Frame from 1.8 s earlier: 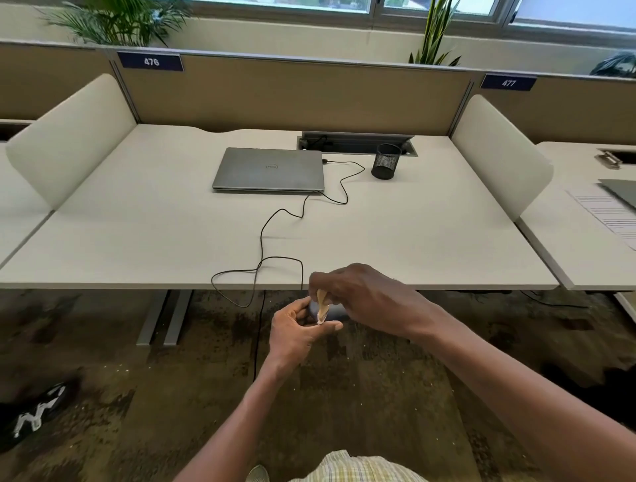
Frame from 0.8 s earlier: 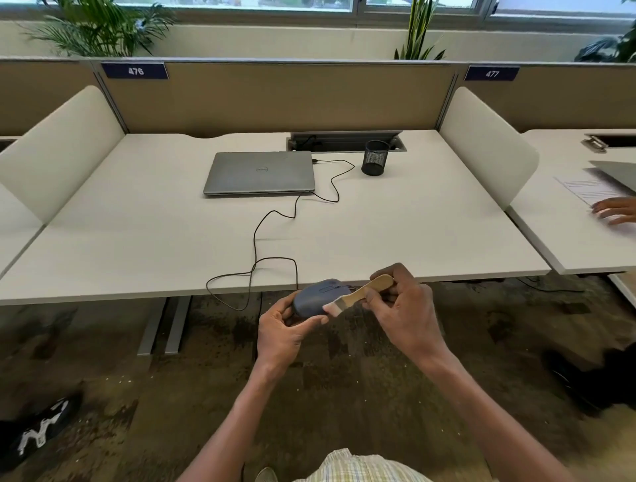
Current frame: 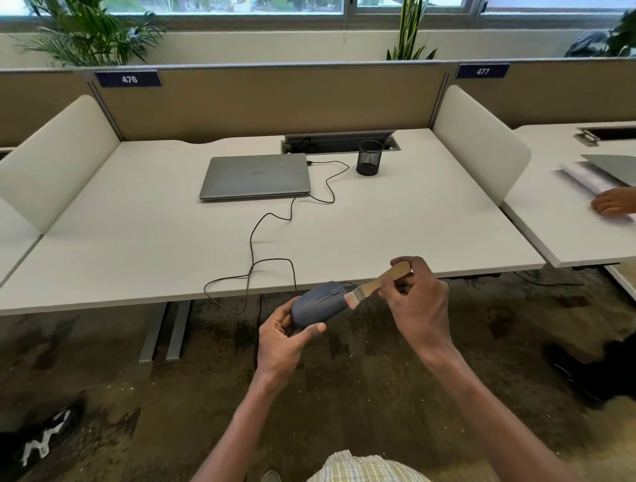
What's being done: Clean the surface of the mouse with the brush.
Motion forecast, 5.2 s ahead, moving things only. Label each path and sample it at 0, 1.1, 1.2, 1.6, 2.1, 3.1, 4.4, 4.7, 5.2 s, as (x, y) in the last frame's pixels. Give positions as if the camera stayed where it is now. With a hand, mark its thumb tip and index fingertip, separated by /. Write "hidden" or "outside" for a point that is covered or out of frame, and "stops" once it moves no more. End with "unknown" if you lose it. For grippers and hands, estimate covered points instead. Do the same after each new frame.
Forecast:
small wooden-handled brush: (377, 284) (374, 282) (367, 270) (347, 280) (340, 281) (380, 275) (373, 283) (381, 274) (386, 269)
right hand: (383, 278)/(392, 262) (399, 272)/(382, 268) (389, 264)/(374, 257) (364, 270)/(351, 269) (359, 275)/(344, 276) (389, 269)/(388, 266) (386, 272)/(383, 256) (391, 265)/(386, 258) (397, 259)/(400, 240)

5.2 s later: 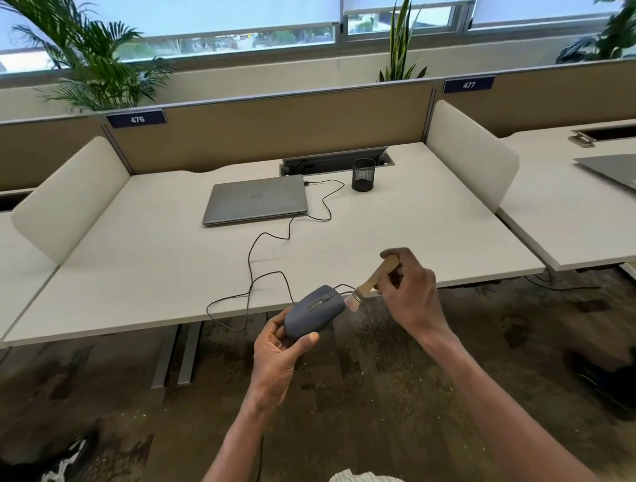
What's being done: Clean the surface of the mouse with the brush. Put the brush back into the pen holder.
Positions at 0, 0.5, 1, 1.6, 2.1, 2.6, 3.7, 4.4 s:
dark blue wired mouse: (314, 312) (342, 304) (380, 278) (379, 234) (353, 209) (355, 199) (365, 186) (366, 188)
small wooden-handled brush: (373, 281) (424, 284) (467, 270) (444, 217) (406, 175) (389, 153) (367, 161) (365, 165)
left hand: (315, 341)/(295, 311) (357, 325)/(319, 309) (407, 290)/(360, 291) (400, 239)/(362, 245) (368, 216)/(342, 216) (368, 208)/(348, 204) (380, 193)/(359, 190) (383, 195)/(359, 192)
right hand: (383, 271)/(384, 253) (428, 277)/(433, 260) (464, 263)/(469, 245) (450, 218)/(448, 207) (419, 175)/(413, 169) (399, 152)/(396, 148) (374, 152)/(367, 153) (369, 156)/(363, 154)

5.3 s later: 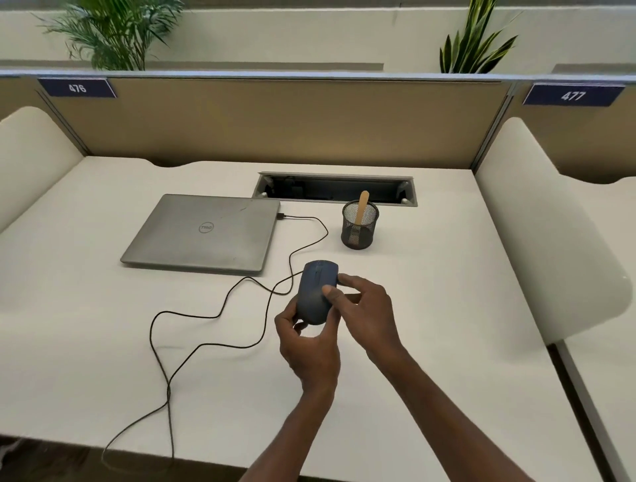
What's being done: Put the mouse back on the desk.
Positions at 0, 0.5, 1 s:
dark blue wired mouse: (317, 291) (329, 309) (337, 327)
left hand: (337, 305)/(304, 301) (309, 319)/(320, 308) (319, 333)/(335, 338)
right hand: (326, 287)/(337, 273) (336, 315)/(346, 291) (345, 334)/(347, 320)

